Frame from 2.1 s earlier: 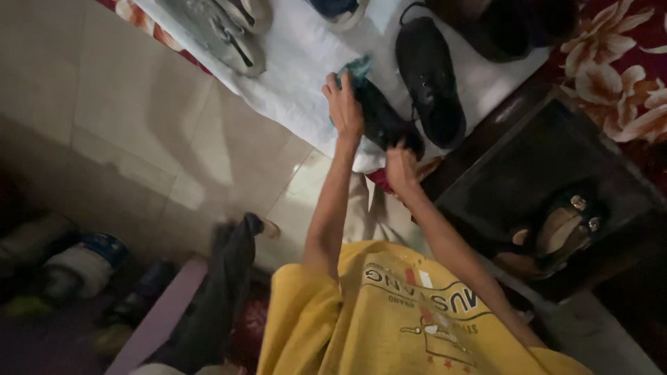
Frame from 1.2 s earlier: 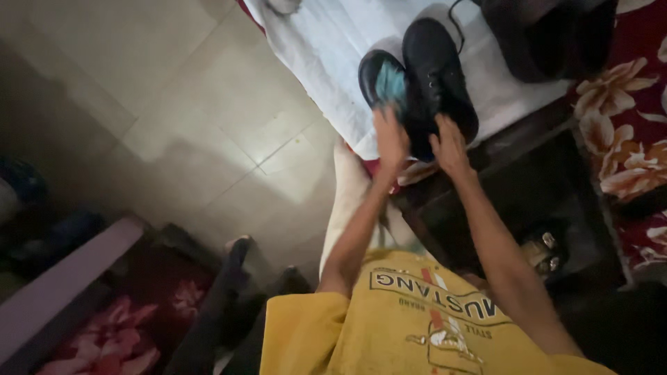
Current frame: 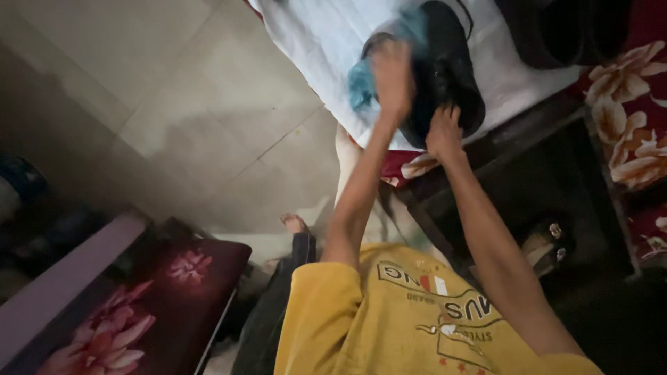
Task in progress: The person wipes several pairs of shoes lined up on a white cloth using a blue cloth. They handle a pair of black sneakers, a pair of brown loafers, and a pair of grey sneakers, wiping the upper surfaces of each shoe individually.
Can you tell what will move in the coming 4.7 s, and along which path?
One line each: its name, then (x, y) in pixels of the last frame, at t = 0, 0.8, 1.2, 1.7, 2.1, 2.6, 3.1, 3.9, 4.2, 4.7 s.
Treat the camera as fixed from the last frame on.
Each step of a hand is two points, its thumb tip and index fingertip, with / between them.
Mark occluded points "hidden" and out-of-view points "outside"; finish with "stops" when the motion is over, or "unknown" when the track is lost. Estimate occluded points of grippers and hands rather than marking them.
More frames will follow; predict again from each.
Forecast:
blue wiping cloth: (375, 71) (395, 73) (376, 77) (391, 77) (430, 33) (426, 46) (456, 6) (477, 48) (481, 127) (489, 54)
black lace-up shoe: (401, 92) (384, 107) (395, 111) (408, 114) (390, 105) (386, 109) (386, 108) (389, 107) (386, 111) (394, 109)
black lace-up shoe: (450, 68) (452, 81) (442, 75) (448, 83) (454, 82) (447, 87) (447, 89) (436, 89) (433, 91) (446, 92)
left hand: (399, 78)/(402, 55) (446, 64)/(461, 40) (377, 112)/(376, 85) (393, 103)/(405, 79) (428, 76)/(450, 53) (433, 64)/(457, 38) (451, 65)/(454, 63) (449, 84)/(449, 84) (450, 123)/(451, 120) (457, 79)/(462, 75)
right hand: (434, 135)/(441, 108) (422, 134)/(430, 111) (420, 134)/(441, 107) (428, 129)/(433, 118) (424, 128)/(430, 118) (419, 130)/(423, 117) (414, 130)/(416, 120) (413, 121)/(413, 116) (419, 124)/(418, 119) (421, 126)/(418, 121)

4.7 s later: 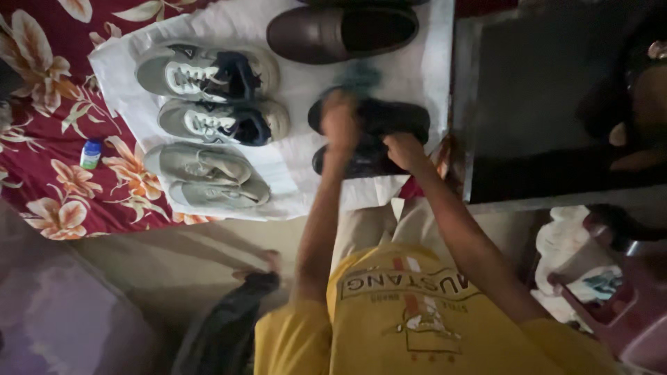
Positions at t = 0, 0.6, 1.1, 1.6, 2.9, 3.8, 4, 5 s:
blue wiping cloth: (355, 81) (327, 136) (324, 131) (310, 125) (313, 128) (317, 120) (320, 170) (310, 151)
left hand: (357, 116)/(358, 109) (349, 146)/(337, 123) (343, 144)/(338, 126) (343, 145)/(340, 128) (340, 144)/(334, 126) (345, 134)/(340, 115) (339, 176)/(333, 157) (329, 170)/(318, 159)
right hand: (389, 148)/(386, 145) (391, 150)/(386, 138) (392, 152)/(387, 141) (391, 156)/(387, 146) (389, 160)/(385, 148) (391, 153)/(385, 139) (391, 148)/(388, 141) (400, 137)/(399, 134)

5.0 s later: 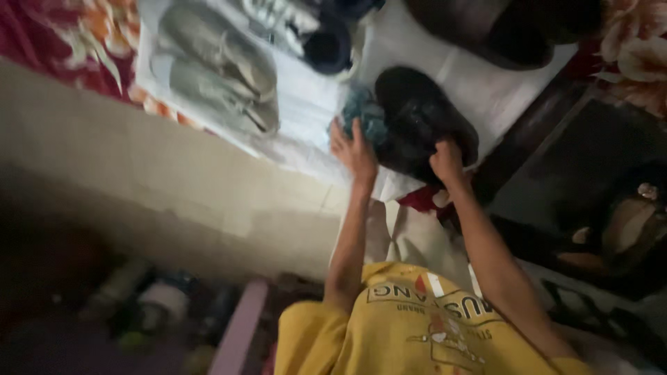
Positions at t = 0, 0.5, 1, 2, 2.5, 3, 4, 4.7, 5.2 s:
blue wiping cloth: (362, 115) (389, 134) (416, 145) (379, 116) (384, 106) (420, 126) (392, 67) (405, 53) (440, 54)
black lace-up shoe: (394, 148) (407, 141) (406, 127) (421, 132) (423, 132) (410, 132) (412, 134) (413, 139) (399, 139)
black lace-up shoe: (425, 115) (448, 97) (451, 86) (455, 88) (460, 88) (454, 90) (446, 93) (452, 100) (442, 106)
left hand: (367, 144)/(365, 127) (396, 156)/(389, 146) (415, 159)/(408, 146) (387, 127)/(374, 113) (406, 121)/(400, 105) (421, 139)/(420, 122) (429, 73)/(428, 54) (436, 74)/(443, 59) (452, 91)/(452, 80)
right hand: (437, 151)/(437, 148) (459, 141)/(458, 134) (460, 130)/(462, 121) (465, 126)/(468, 120) (465, 130)/(467, 120) (463, 132)/(464, 122) (450, 135)/(454, 121) (451, 139)/(458, 133) (449, 138)/(448, 133)

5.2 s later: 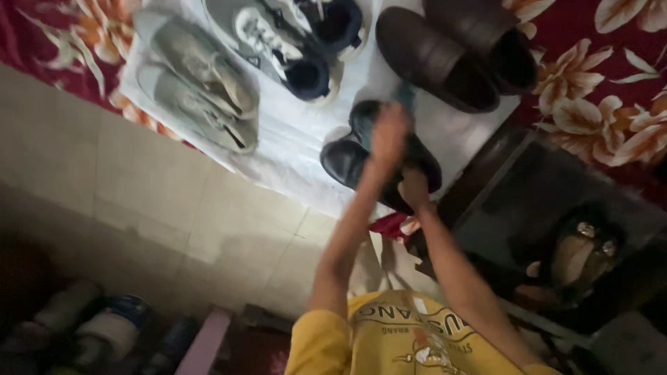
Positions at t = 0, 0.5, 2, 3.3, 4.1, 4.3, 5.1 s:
blue wiping cloth: (401, 101) (402, 101) (407, 70) (422, 16) (326, 107) (357, 95) (359, 90)
black lace-up shoe: (363, 172) (358, 163) (530, 213) (530, 213) hidden hidden hidden
black lace-up shoe: (401, 146) (398, 141) (514, 173) (514, 173) hidden hidden hidden
brown loafer: (436, 60) (436, 60) (361, 114) (366, 119) (368, 125) (366, 120) (356, 120)
brown loafer: (482, 37) (482, 37) (408, 106) (411, 113) (411, 109) (398, 105) (390, 109)
left hand: (410, 133)/(410, 125) (396, 99)/(409, 83) (384, 89)/(405, 67) (406, 72)/(427, 53) (326, 120)/(325, 98) (339, 125)/(349, 106) (354, 117)/(370, 100)
right hand: (407, 175)/(406, 171) (384, 171)/(386, 167) (379, 150)/(393, 129) (384, 147)/(392, 131) (370, 149)/(393, 126) (378, 142)/(385, 126) (372, 138)/(377, 128)

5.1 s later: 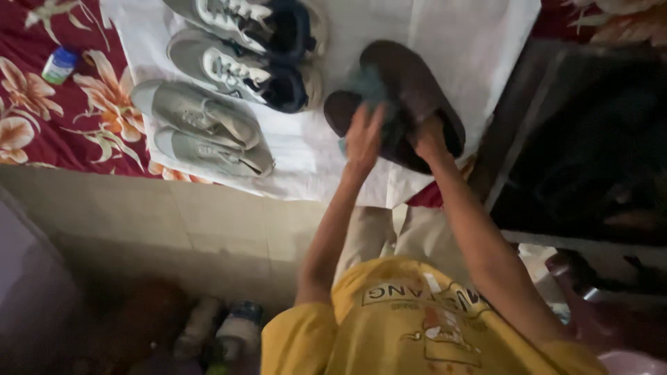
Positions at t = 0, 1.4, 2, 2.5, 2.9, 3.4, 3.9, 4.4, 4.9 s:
blue wiping cloth: (371, 99) (407, 62) (388, 159) (385, 153) (404, 153) (405, 164) (453, 51) (406, 46) (403, 90)
brown loafer: (377, 130) (374, 138) (379, 127) (383, 116) (391, 107) (384, 119) (377, 130) (400, 120) (398, 117)
brown loafer: (414, 96) (416, 104) (423, 95) (432, 73) (438, 60) (429, 77) (412, 97) (437, 99) (432, 99)
left hand: (377, 125)/(385, 104) (401, 96)/(414, 75) (389, 164)/(376, 150) (387, 157)/(366, 152) (407, 158)/(383, 149) (410, 175)/(396, 164) (436, 133)/(404, 134) (442, 137)/(438, 140) (443, 129)/(436, 130)
right hand: (409, 128)/(410, 115) (408, 137)/(414, 130) (424, 128)/(425, 127) (429, 112)/(434, 108) (433, 107)/(444, 110) (427, 116)/(434, 101) (449, 85)/(467, 57) (421, 80)/(431, 53) (414, 112)/(403, 95)

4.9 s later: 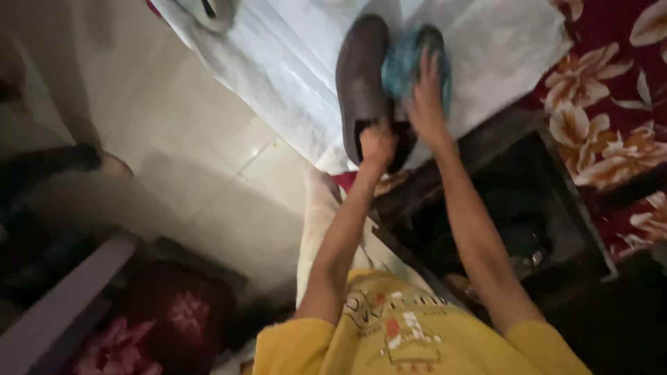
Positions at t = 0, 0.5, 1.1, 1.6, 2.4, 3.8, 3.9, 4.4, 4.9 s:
blue wiping cloth: (415, 68) (405, 90) (403, 44) (399, 43) (419, 49) (417, 145) (424, 136) (421, 164) (350, 98)
brown loafer: (366, 89) (371, 90) (375, 100) (377, 84) (376, 84) (365, 77) (361, 82) (370, 80) (374, 89)
brown loafer: (417, 96) (420, 93) (426, 98) (432, 83) (420, 86) (420, 81) (415, 86) (425, 92) (426, 94)
left hand: (395, 129)/(387, 125) (400, 131)/(393, 126) (407, 136)/(400, 129) (416, 131)/(412, 136) (404, 128)/(397, 124) (392, 122)/(386, 121) (390, 124)/(384, 120) (399, 131)/(383, 114) (348, 127)/(340, 96)
right hand: (405, 96)/(412, 73) (378, 113)/(362, 89) (362, 54)/(342, 45) (378, 75)/(355, 63) (403, 51)/(401, 37) (418, 135)/(440, 126) (431, 124)/(441, 118) (428, 153)/(435, 142) (381, 144)/(404, 126)

